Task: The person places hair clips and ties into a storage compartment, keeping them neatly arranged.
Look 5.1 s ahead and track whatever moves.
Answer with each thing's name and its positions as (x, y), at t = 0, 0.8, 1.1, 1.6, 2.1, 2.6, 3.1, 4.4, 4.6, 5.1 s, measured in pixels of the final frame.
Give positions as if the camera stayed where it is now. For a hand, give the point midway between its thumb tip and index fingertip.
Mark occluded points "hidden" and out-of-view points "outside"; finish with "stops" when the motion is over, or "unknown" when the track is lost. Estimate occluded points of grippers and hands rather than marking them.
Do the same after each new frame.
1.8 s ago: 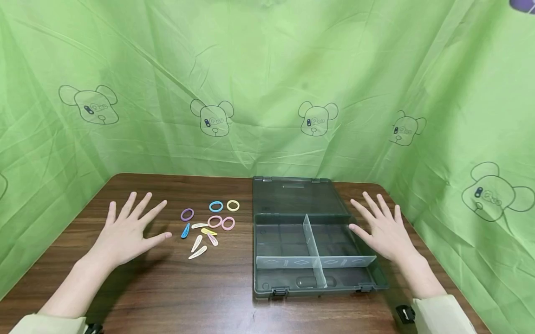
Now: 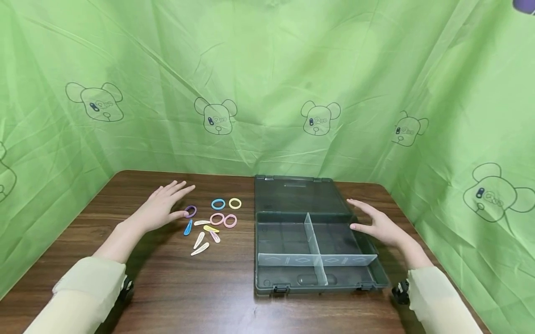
purple hair tie: (190, 211) (190, 211) (192, 211) (190, 216) (190, 212) (192, 208) (207, 202) (268, 196) (281, 197) (304, 207)
left hand: (188, 201) (191, 206) (191, 211) (188, 211) (187, 209) (190, 204) (205, 197) (270, 190) (284, 192) (308, 204)

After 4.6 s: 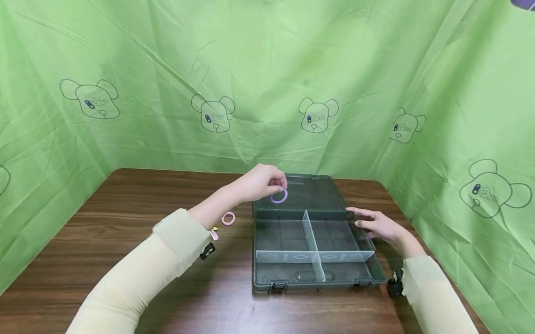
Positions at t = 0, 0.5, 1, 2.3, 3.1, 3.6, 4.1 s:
purple hair tie: (278, 195) (302, 205) (316, 220) (329, 246) stops
left hand: (281, 190) (306, 201) (321, 217) (331, 246) (326, 235) (312, 230) (285, 225)

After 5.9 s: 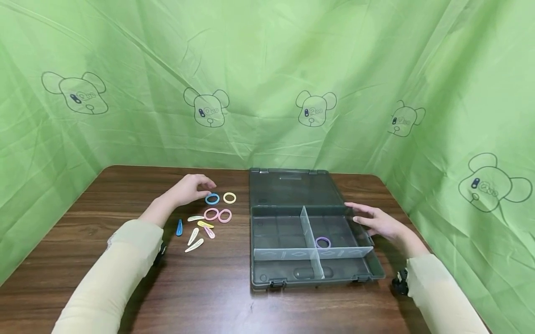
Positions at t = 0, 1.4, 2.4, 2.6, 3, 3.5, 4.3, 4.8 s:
blue hair tie: (212, 199) (210, 204) (215, 196) (218, 193) (229, 188) (247, 187) (287, 195) (311, 200)
left hand: (209, 191) (207, 201) (211, 190) (215, 188) (226, 182) (243, 179) (286, 187) (309, 192)

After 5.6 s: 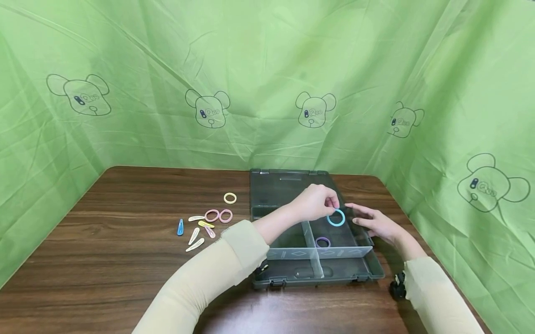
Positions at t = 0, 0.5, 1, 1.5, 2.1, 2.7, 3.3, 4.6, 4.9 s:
blue hair tie: (335, 217) (342, 229) (339, 237) (340, 243) stops
left hand: (335, 211) (343, 222) (341, 232) (342, 237) (343, 235) (334, 215) (321, 215) (246, 185) (236, 186)

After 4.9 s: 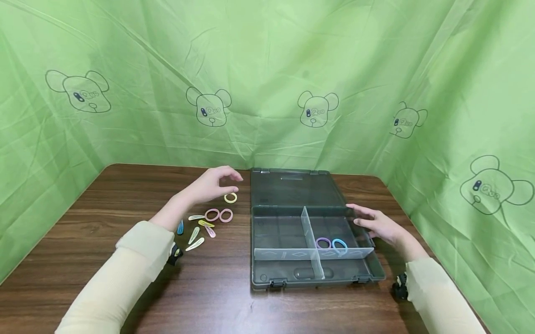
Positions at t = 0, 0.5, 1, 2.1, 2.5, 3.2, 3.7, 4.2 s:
yellow hair tie: (231, 198) (231, 198) (231, 198) (224, 199) (225, 200) (229, 196) (234, 192) (244, 189)
left hand: (237, 186) (226, 188) (227, 192) (223, 198) (222, 196) (228, 192) (232, 188) (242, 184)

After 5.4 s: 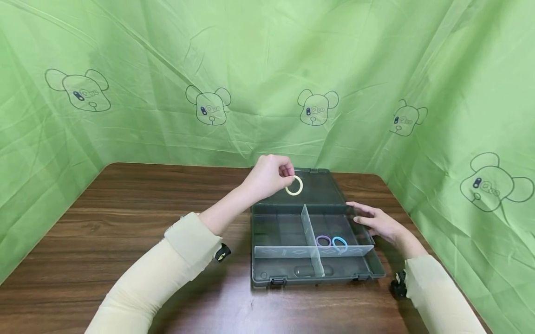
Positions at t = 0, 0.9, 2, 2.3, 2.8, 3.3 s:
yellow hair tie: (293, 186) (332, 205) (347, 226) (349, 231) (355, 239) (353, 245)
left hand: (291, 178) (331, 197) (345, 220) (349, 226) (354, 235) (353, 237)

